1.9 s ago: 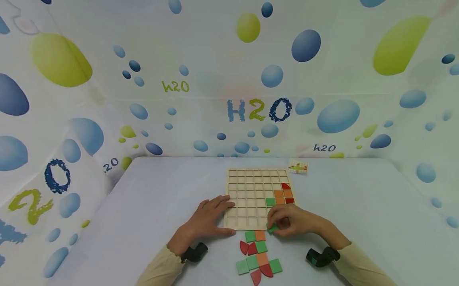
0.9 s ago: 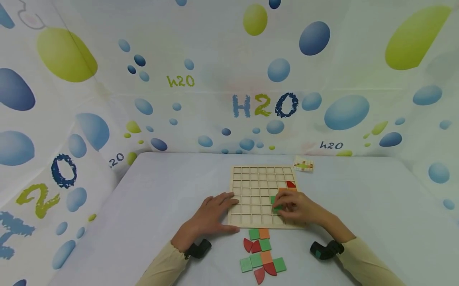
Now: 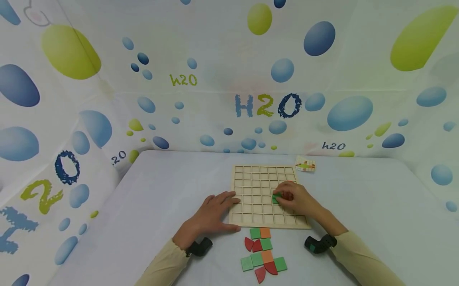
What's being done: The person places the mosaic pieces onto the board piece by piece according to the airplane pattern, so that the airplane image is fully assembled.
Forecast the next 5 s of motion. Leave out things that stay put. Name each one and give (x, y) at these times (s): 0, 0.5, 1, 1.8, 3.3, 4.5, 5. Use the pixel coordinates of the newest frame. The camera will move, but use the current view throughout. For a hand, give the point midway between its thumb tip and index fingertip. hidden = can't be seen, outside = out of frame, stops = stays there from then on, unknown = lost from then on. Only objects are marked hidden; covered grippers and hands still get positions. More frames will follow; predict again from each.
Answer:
right hand: (270, 197) (268, 194) (269, 194) (268, 198) (253, 214) (251, 239) (251, 240)

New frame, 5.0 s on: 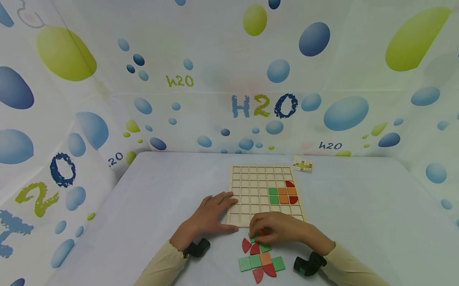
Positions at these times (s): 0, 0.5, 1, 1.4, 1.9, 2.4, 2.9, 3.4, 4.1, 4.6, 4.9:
green square tile: (255, 238) (254, 238) (255, 237) (256, 234) (260, 226) (264, 218) (267, 208) (268, 202) (265, 201) stops
right hand: (248, 241) (249, 241) (249, 240) (250, 237) (253, 229) (256, 220) (259, 210) (261, 206) stops

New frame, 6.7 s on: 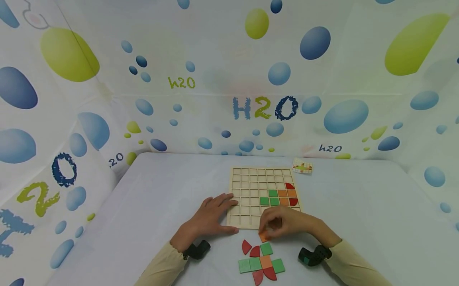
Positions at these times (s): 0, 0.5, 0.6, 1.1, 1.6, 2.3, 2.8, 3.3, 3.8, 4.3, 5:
orange square tile: (265, 236) (265, 237) (265, 237) (265, 238) (266, 239) (268, 231) (268, 220) (266, 211) stops
right hand: (257, 235) (260, 239) (260, 239) (260, 240) (260, 241) (261, 234) (261, 223) (258, 216) (258, 215) (256, 216) (251, 227)

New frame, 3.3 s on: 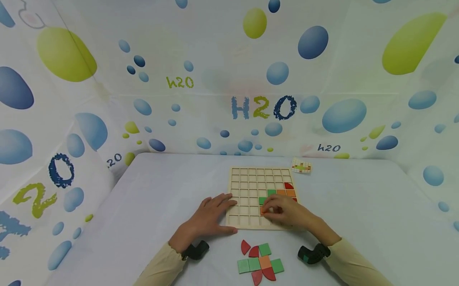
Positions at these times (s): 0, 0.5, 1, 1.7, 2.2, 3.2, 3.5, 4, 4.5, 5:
red quarter-circle tile: (254, 252) (254, 252) (254, 252) (254, 252) (254, 252) (254, 252) (253, 250) (253, 245) (256, 238) (262, 231)
right hand: (257, 216) (257, 215) (255, 216) (250, 227) (248, 246) (248, 256) (248, 255) (248, 249) (251, 241) (256, 234)

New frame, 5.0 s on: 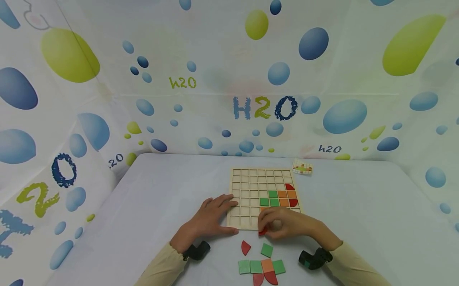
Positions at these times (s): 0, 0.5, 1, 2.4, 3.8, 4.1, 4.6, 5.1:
red quarter-circle tile: (263, 231) (266, 227) (265, 224) (265, 221) stops
green square tile: (267, 250) (267, 250) (267, 250) (267, 250) (267, 251) (267, 252) (266, 243) (269, 231)
right hand: (257, 234) (259, 231) (257, 228) (260, 228) (261, 253) (261, 253) (261, 245) (262, 235)

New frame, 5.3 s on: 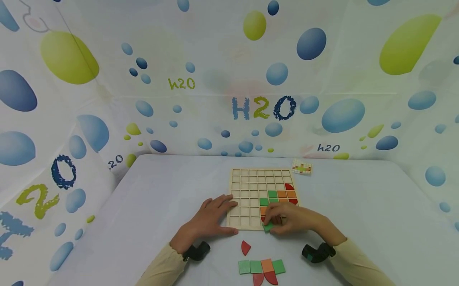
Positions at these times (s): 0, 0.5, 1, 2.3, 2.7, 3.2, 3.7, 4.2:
green square tile: (269, 226) (270, 214) (271, 206) (266, 195) stops
right hand: (262, 230) (263, 218) (263, 209) (259, 198) (259, 196) (259, 198) (259, 197) (255, 204)

